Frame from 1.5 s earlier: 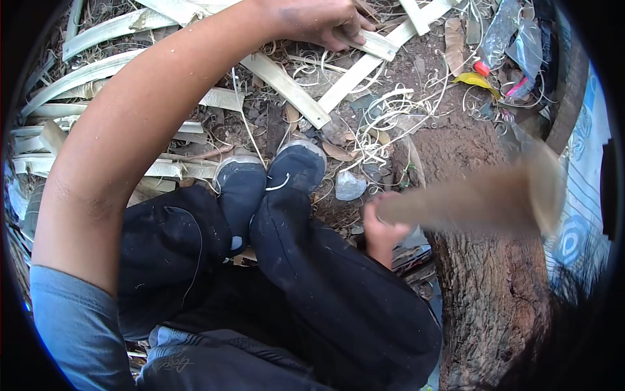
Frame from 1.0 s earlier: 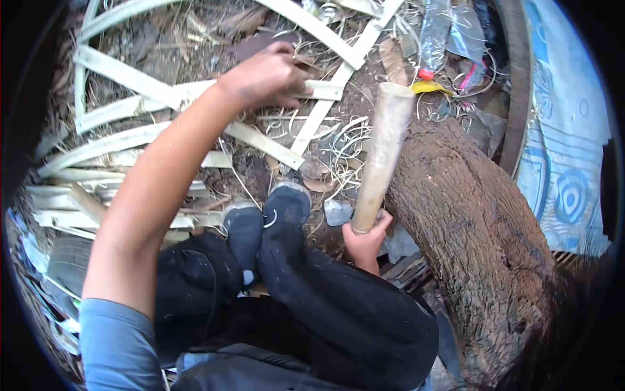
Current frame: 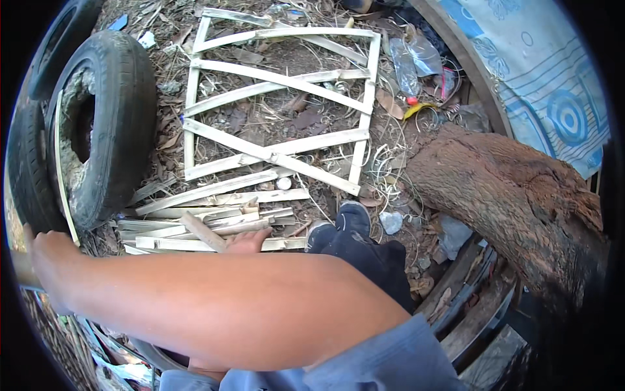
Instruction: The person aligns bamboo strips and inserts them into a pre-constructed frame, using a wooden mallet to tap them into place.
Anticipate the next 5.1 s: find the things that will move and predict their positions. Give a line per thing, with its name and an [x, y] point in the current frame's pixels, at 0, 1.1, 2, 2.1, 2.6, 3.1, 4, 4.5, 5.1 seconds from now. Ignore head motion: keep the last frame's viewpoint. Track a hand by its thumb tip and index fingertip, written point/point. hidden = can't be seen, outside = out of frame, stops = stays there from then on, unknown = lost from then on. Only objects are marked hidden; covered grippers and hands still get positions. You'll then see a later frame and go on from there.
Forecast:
wooden stick mallet: hidden [371, 81] [363, 88] [362, 88] [360, 91] [357, 108] [407, 159] [383, 158] [383, 158]
left hand: [274, 257]/[268, 225] [280, 254]/[279, 225] [276, 246]/[273, 219] [274, 246]/[271, 218] [272, 244]/[269, 218] [277, 243]/[273, 214] [297, 271]/[294, 241] [241, 231]/[237, 193] [135, 103]/[126, 71]
right hand: [80, 292]/[45, 223] [368, 120]/[368, 106] [369, 127]/[365, 112] [367, 130]/[364, 114] [368, 137]/[364, 119] [364, 159]/[366, 141] [390, 203]/[407, 190] [392, 192]/[410, 172] outside

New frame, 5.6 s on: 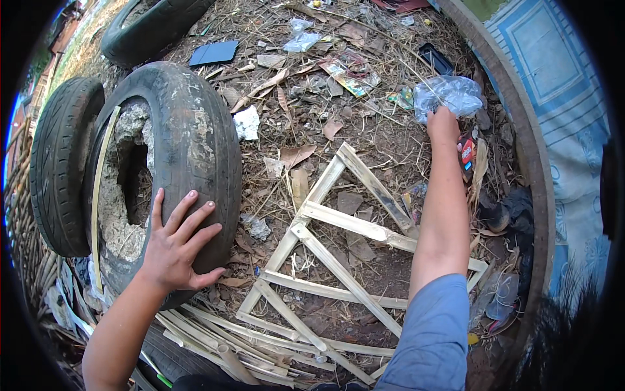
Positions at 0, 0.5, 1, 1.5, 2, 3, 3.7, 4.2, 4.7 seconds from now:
small nail: hidden hidden hidden [406, 182] [409, 363] [414, 352] [384, 370] hidden hidden
left hand: [220, 269]/[215, 230] [220, 269]/[214, 233] [216, 263]/[211, 228] [212, 250]/[214, 218] [207, 225]/[209, 195] outside/[296, 381] outside outside outside
right hand: [430, 112]/[438, 114] [432, 112]/[434, 113] [432, 82]/[429, 84] [399, 193]/[399, 188] [409, 365]/[409, 362] [417, 352]/[418, 349] [384, 373]/[387, 371] [335, 375]/[336, 370] [376, 370]/[379, 366]

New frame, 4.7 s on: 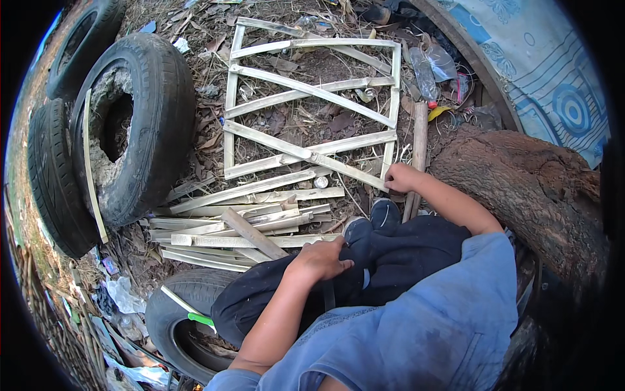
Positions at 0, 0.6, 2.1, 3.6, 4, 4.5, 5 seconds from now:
left hand: [353, 264]/[340, 244] [352, 262]/[340, 244] [333, 255]/[317, 242] [330, 253]/[313, 239] [340, 216]/[334, 203] [385, 134]/[387, 129] [385, 133]/[385, 129]
right hand: [387, 187]/[389, 184] [387, 192]/[387, 189] [398, 124]/[397, 122] [393, 129]/[394, 133] [393, 129]/[393, 133] [396, 136]/[396, 138] [394, 139]/[393, 139]

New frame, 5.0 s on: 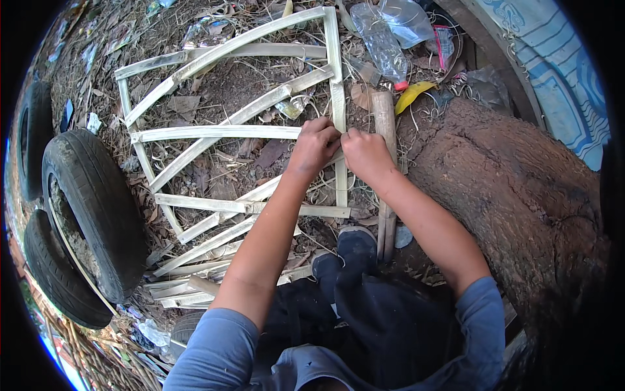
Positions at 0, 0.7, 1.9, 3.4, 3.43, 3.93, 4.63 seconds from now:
right hand: [352, 147]/[351, 146] [378, 226]/[395, 215] [392, 243]/[405, 224] [402, 242]/[415, 223] stops

